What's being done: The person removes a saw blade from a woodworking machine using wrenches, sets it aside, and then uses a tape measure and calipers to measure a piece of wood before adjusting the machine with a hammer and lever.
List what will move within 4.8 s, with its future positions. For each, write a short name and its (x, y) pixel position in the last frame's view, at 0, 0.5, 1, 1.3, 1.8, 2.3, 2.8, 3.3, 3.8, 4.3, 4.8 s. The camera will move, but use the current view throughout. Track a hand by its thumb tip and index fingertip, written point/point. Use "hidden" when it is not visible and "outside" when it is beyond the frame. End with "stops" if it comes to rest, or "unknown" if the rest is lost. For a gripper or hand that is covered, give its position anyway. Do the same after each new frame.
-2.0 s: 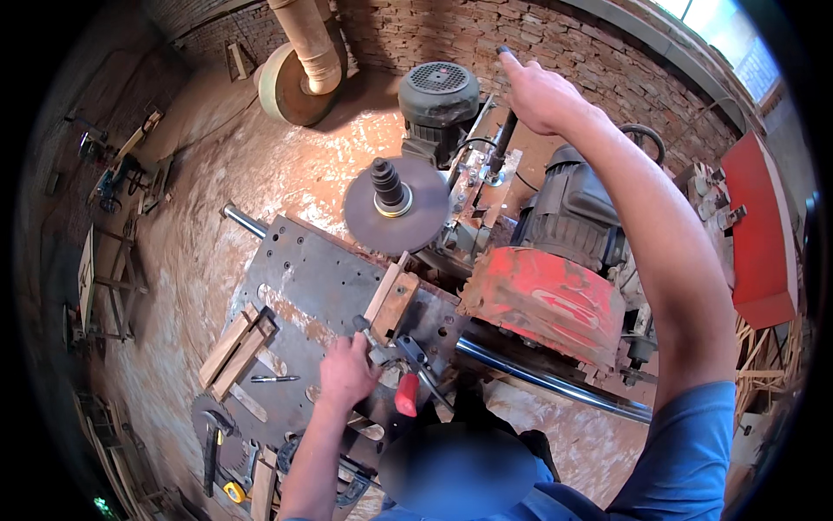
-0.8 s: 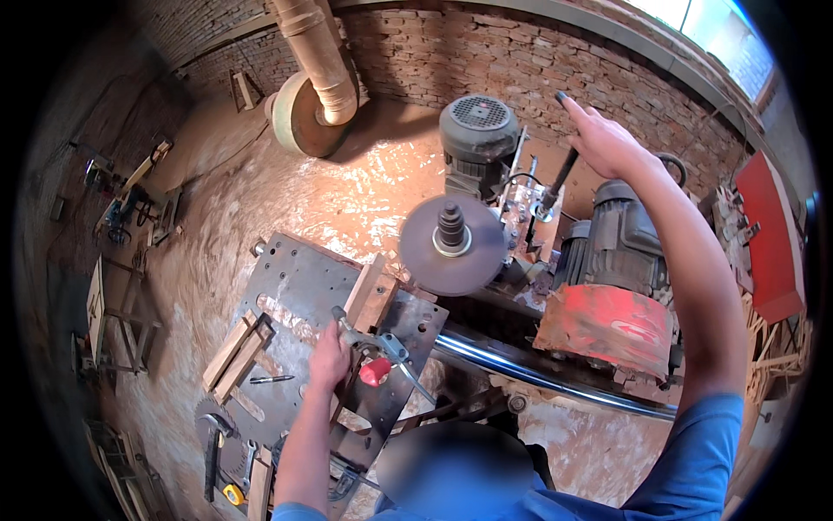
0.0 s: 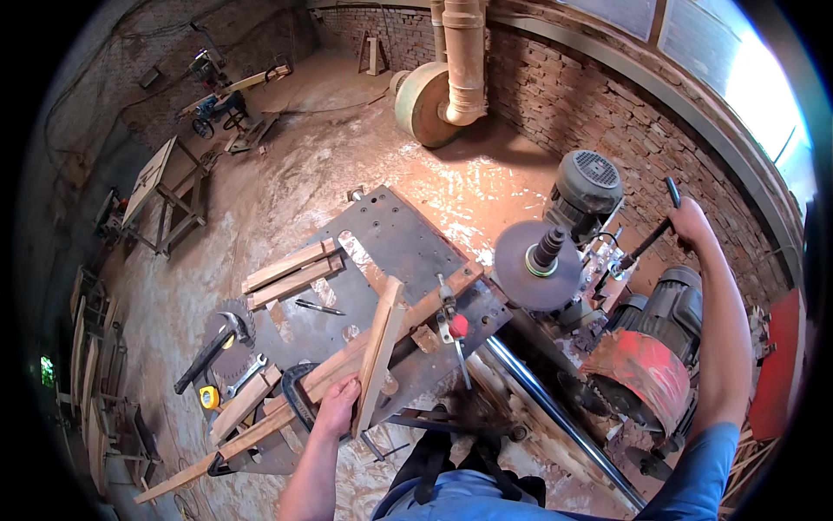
black T-handle socket wrench: (656, 234) (765, 217) hidden hidden hidden hidden hidden (802, 288) stops
short wooden piece with tenon: (379, 352) (390, 357) (420, 388) (441, 408) (480, 442) (448, 463) (360, 421) (418, 389) (503, 352) (507, 367) (516, 355)
metal sliding table with clamped wooden fence: (358, 319) (358, 319) (358, 319) (358, 319) (358, 319) (358, 319) (380, 364) (391, 364) (402, 386) (413, 396) (406, 371)
left hand: (354, 379)/(366, 374) (316, 399)/(320, 378) (295, 366)/(307, 345) (308, 381)/(318, 360) (476, 442)/(466, 429) (451, 471)/(429, 461) (361, 451)/(350, 445) (403, 420)/(395, 410) (494, 374)/(482, 373) (502, 381)/(494, 377) (493, 411)/(491, 381)
right hand: (671, 211)/(677, 220) (776, 194)/(775, 212) unknown

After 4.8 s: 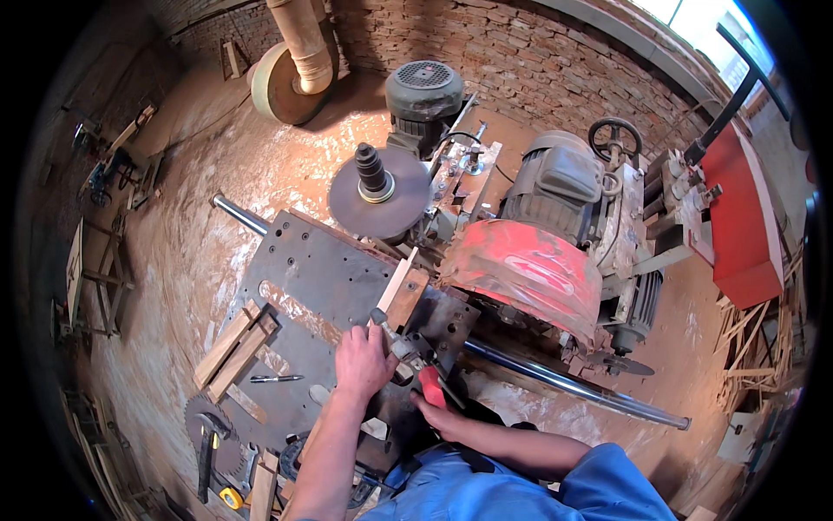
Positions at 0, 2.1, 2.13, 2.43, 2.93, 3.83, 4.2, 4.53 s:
short wooden piece with tenon: (389, 294) (273, 275) (277, 280) (337, 278) (382, 285) (361, 282) (331, 266) (301, 251)
metal sliding table with clamped wooden fence: (316, 345) (264, 322) (267, 324) (295, 337) (318, 350) (302, 341) (279, 323) (256, 305)
left hand: (389, 359)/(372, 329) (271, 309)/(270, 299) (276, 311)/(274, 301) (331, 313)/(325, 308) (370, 324)/(363, 319) (362, 348)/(342, 313) (331, 329)/(315, 298) (302, 306)/(287, 271)
right hand: (408, 396)/(413, 398) (345, 352)/(350, 357) (350, 355)/(355, 359) (388, 377)/(397, 372) (407, 389)/(408, 384) (383, 388)/(383, 384) (354, 367)/(356, 358) (324, 345)/(332, 346)

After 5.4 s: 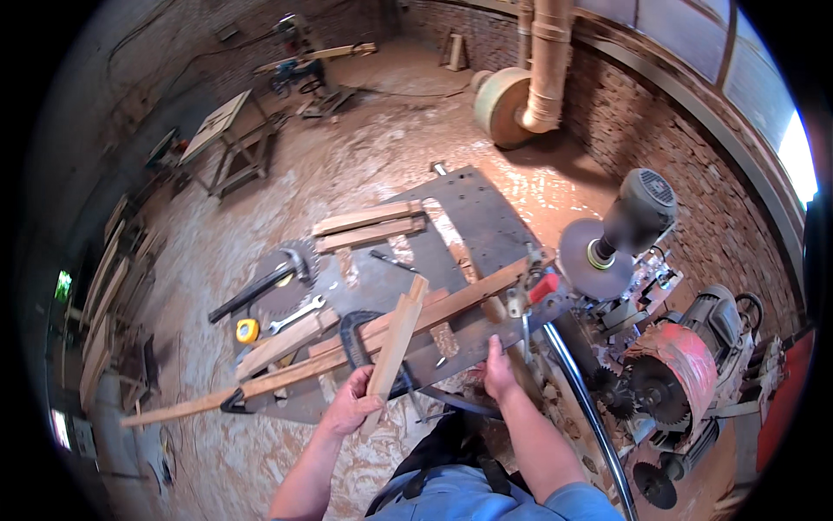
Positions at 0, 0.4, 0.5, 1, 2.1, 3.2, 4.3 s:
short wooden piece with tenon: (394, 349) (329, 440) (305, 441) (200, 433) (186, 457) (180, 493) (167, 490)
yellow tape measure: (247, 330) (247, 330) (247, 330) (247, 330) (231, 472) (206, 449) (214, 440)
metal sliding table with clamped wooden fence: (410, 284) (408, 307) (404, 318) (375, 343) stops
left hand: (382, 397)/(384, 372) (343, 461)/(356, 445) (328, 461)/(341, 448) (227, 449)/(244, 434) (224, 472)/(224, 463) (193, 500)/(227, 492) (182, 497)/(212, 488)
right hand: (495, 337)/(480, 343) (520, 365)/(501, 371) (516, 380)/(506, 391) (258, 387)/(254, 371) (222, 492)/(220, 452) (175, 439)/(185, 437) (186, 428)/(194, 426)

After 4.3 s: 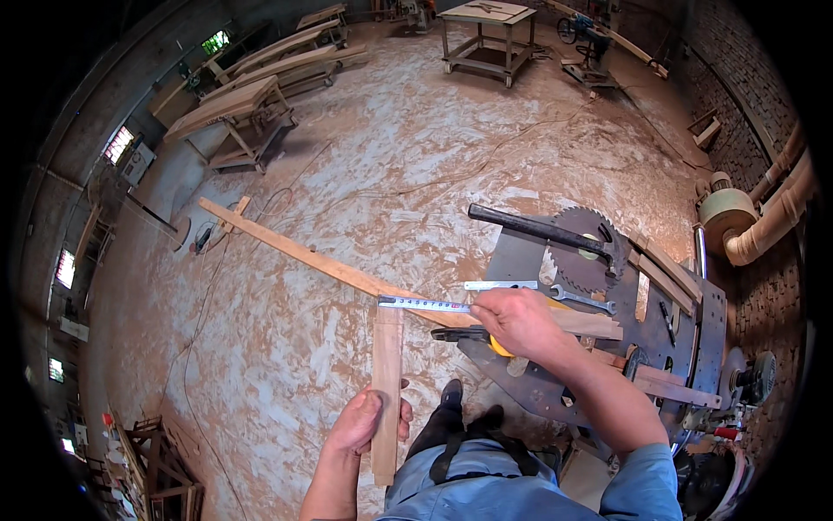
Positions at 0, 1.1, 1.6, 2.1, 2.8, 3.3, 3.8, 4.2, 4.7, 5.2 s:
short wooden piece with tenon: (387, 391) (392, 388) (399, 373) (392, 355) (560, 280) (555, 275) stops
yellow tape measure: (501, 345) (501, 342) (528, 298) hidden hidden (511, 280) stops
short wooden piece: (668, 264) (668, 264) (668, 264) (668, 264) (668, 264) (668, 264) (668, 264) (666, 275) (695, 371) (704, 420)
metal sliding table with clamped wooden fence: (622, 332) (622, 332) (622, 332) (622, 332) (622, 332) (622, 332) (635, 338) (633, 345) (634, 355) (628, 364)
left hand: (369, 392)/(403, 385) (378, 388)/(408, 384) (387, 372)/(410, 376) (377, 348)/(405, 362) (543, 293)/(552, 271) (563, 313)/(574, 284) (631, 297)/(644, 277) (655, 275)/(660, 260) (682, 371)/(678, 363) (689, 424)/(689, 417)
right hand: (475, 310)/(483, 313) (484, 311)/(493, 314) (521, 252)/(530, 261) (504, 260)/(517, 250) (536, 421)/(538, 418) (600, 471)/(597, 468) (640, 440)/(628, 440) (633, 437)/(621, 433) (632, 434)/(622, 428) (605, 454)/(598, 449)

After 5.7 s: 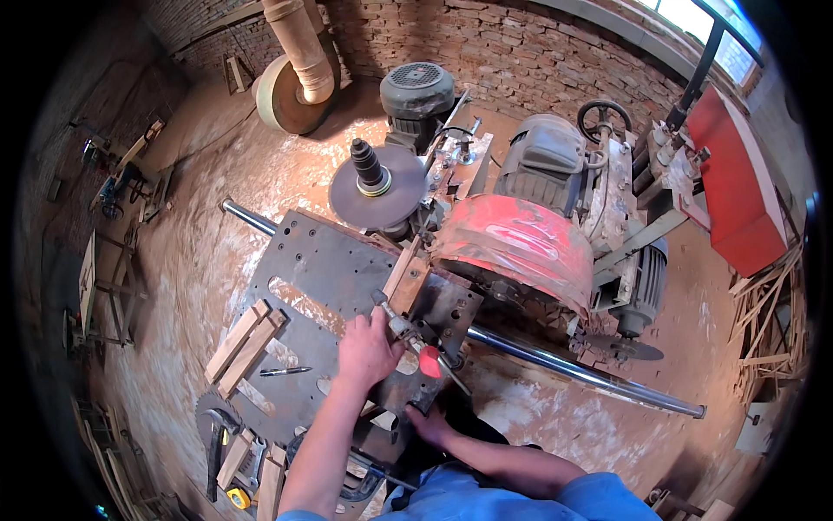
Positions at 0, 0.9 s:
short wooden piece: (394, 277) (341, 253)
metal sliding table with clamped wooden fence: (325, 349) (295, 325)
left hand: (395, 340)/(375, 315) (346, 312)/(325, 279)
right hand: (405, 407)/(409, 397) (353, 375)/(358, 367)

